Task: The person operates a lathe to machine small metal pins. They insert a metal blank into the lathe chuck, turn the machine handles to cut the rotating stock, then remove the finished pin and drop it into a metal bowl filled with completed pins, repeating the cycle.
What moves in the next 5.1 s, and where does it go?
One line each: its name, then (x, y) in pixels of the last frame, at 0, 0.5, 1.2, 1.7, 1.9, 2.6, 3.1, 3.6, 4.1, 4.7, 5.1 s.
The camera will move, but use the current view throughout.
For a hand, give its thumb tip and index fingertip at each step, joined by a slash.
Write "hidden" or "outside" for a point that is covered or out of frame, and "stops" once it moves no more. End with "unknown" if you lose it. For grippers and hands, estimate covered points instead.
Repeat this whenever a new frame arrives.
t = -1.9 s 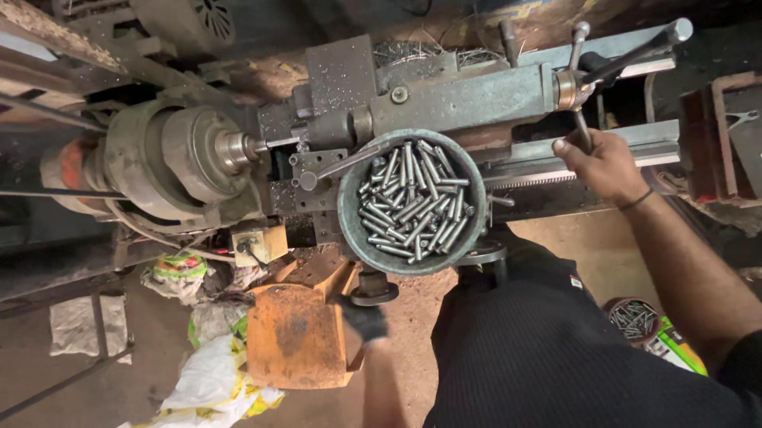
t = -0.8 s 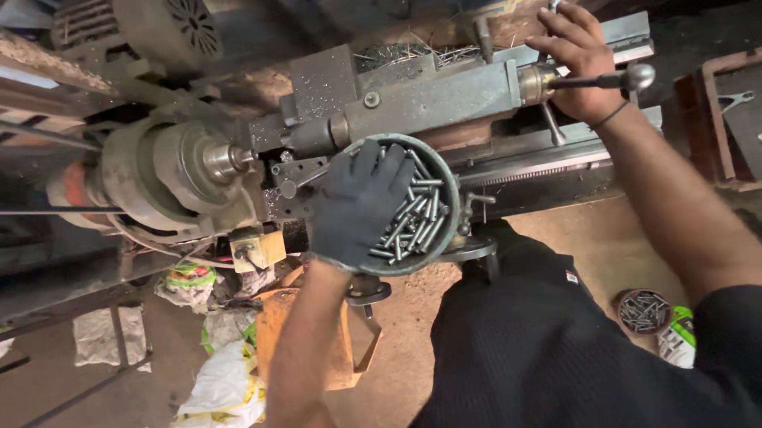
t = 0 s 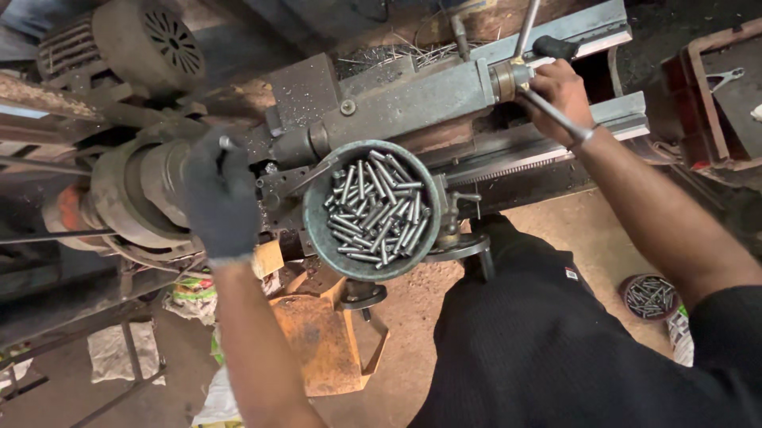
three-spoke tailstock handle: (518, 78) (527, 73) (532, 77) (530, 68) (537, 67) (539, 71) (545, 72) (546, 69) (534, 78) (540, 77) (541, 78)
small steel pin: (225, 145) hidden hidden (253, 163) (253, 163) (253, 163) (253, 163) (253, 163) hidden hidden hidden
left hand: (242, 154)/(238, 142) (250, 164)/(262, 154) (248, 174)/(241, 153) (352, 297)/(361, 294) (394, 305)/(393, 300) (387, 296)/(343, 294) (364, 299)/(384, 302) (310, 291)/(295, 286) (353, 226)/(359, 208) (250, 175)/(246, 158) (253, 169)/(264, 158)
right hand: (519, 98)/(524, 91) (526, 78)/(519, 56) (557, 116)/(538, 131) (557, 108)/(546, 142) (561, 107)/(549, 141) (562, 111)/(549, 142) (538, 127)/(564, 145) outside (556, 47)/(553, 8) (538, 69)/(535, 39) (541, 80)/(536, 52)

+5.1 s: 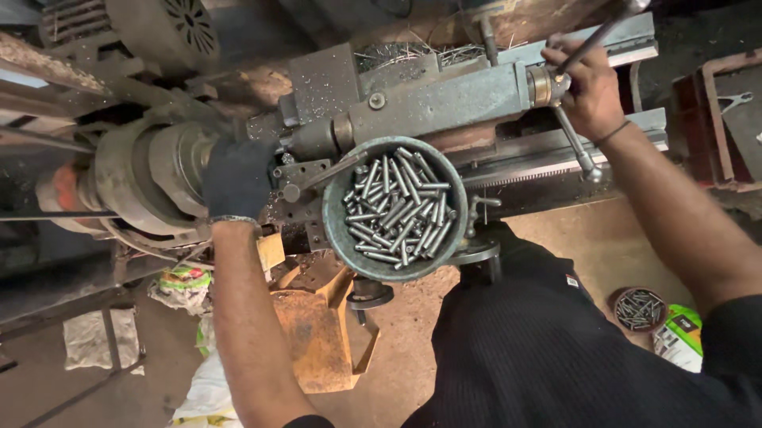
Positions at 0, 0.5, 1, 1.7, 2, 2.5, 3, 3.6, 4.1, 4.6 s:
left hand: (262, 158)/(273, 148) (260, 159)/(266, 142) (336, 290)/(342, 290) (364, 301)/(356, 284) (389, 296)/(343, 289) (377, 300)/(377, 295) (328, 293)/(309, 289) (363, 267)/(369, 231) (267, 157)/(271, 142) (264, 159)/(270, 146)
right hand: (552, 86)/(549, 58) (574, 118)/(559, 122) (568, 113)/(558, 153) (569, 112)/(554, 149) (569, 113)/(555, 149) (546, 130)/(562, 146) (594, 18)/outside (568, 82)/(564, 56) (554, 97)/(554, 71) (743, 89)/(676, 140)

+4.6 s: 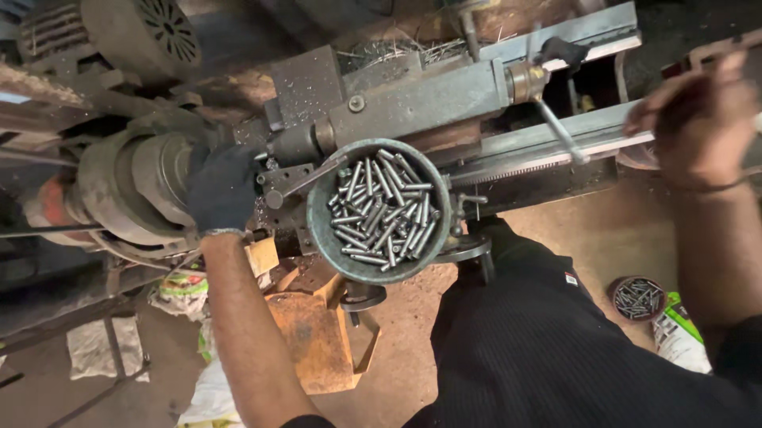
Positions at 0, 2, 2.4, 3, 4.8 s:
three-spoke tailstock handle: (531, 80) (544, 72) (545, 73) (537, 78) (537, 80)
left hand: (248, 163)/(253, 149) (369, 305)/(355, 302) (325, 281)/(301, 277) (384, 219)/(376, 208) (349, 310)/(355, 299)
right hand: (719, 71)/(657, 125) (521, 97)/(533, 103) outside (518, 67)/(520, 32) (542, 108)/(530, 129)

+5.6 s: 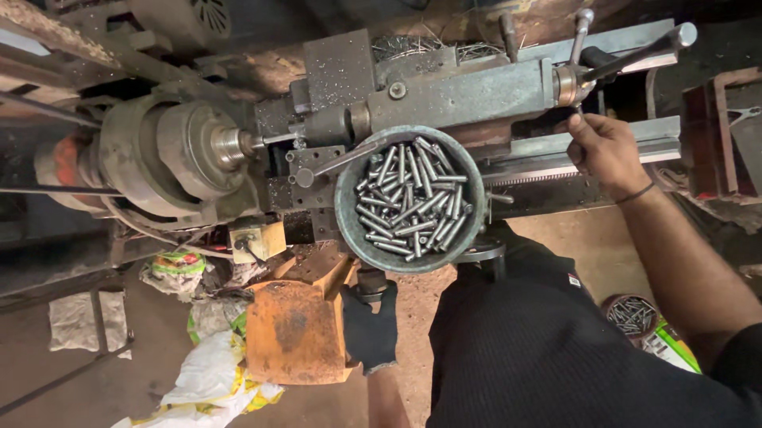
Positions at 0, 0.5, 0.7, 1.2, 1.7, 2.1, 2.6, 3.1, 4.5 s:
small steel pin: hidden hidden hidden hidden hidden (267, 108) (282, 138) hidden (276, 135)
left hand: (390, 292)/(344, 288) (359, 302)/(354, 307) (354, 280)/(347, 283) (380, 181)/(400, 158) (386, 185)/(393, 169) (271, 113)/(273, 106) (264, 143)/(281, 134) (268, 142)/(283, 132) (372, 294)/(352, 287)
right hand: (573, 118)/(560, 133) (558, 135)/(575, 146) (560, 73)/(571, 53) (601, 38)/outside (567, 75)/(569, 34) (552, 92)/(567, 45) (558, 95)/(571, 55) outside/(700, 142) (569, 111)/(554, 130)

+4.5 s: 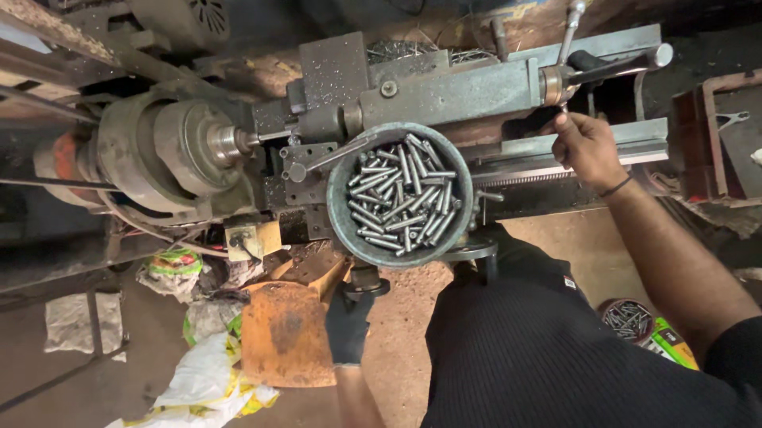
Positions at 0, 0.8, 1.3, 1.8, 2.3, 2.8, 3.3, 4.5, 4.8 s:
three-spoke tailstock handle: (562, 83) (565, 86) (561, 85) (552, 85) (547, 88) (549, 89) (548, 94) stops
left hand: (367, 294)/(348, 288) (354, 297)/(353, 298) (328, 265)/(312, 258) (376, 181)/(375, 156) (377, 192)/(370, 187) (288, 145)/(283, 124) (272, 146)/(280, 131) (344, 281)/(353, 275) (363, 298)/(373, 302)
right hand: (561, 115)/(546, 134) (543, 116)/(562, 134) (638, 8)/outside (563, 78)/(567, 40) (538, 109)/(538, 97) (535, 108)/(543, 105) (537, 113)/(545, 109) (570, 130)/(552, 152) (576, 130)/(557, 149)

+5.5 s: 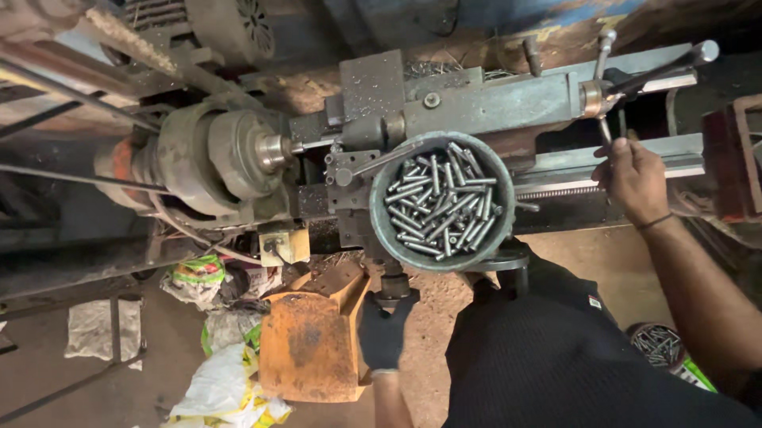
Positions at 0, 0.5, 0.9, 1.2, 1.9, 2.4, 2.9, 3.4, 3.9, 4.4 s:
three-spoke tailstock handle: (600, 97) (602, 96) (597, 98) (585, 95) (577, 106) (587, 109) (595, 108) stops
small steel pin: hidden hidden hidden hidden hidden (301, 140) (326, 143) (320, 152) (309, 152) (309, 152)
left hand: (408, 298)/(385, 296) (370, 292)/(393, 296) (363, 299)/(367, 304) (331, 299)/(331, 292) (391, 199)/(383, 179) (315, 147)/(315, 126) (315, 153)/(324, 146) (311, 156)/(322, 135) (363, 290)/(388, 301) (396, 300)/(395, 299)
right hand: (619, 138)/(600, 155) (592, 146)/(608, 163) (584, 149)/(607, 163) (569, 110)/(584, 104) (595, 97)/(599, 65) (592, 108)/(586, 85) (588, 121)/(588, 111) (609, 146)/(589, 153) (606, 144)/(590, 174) (609, 142)/(593, 171)

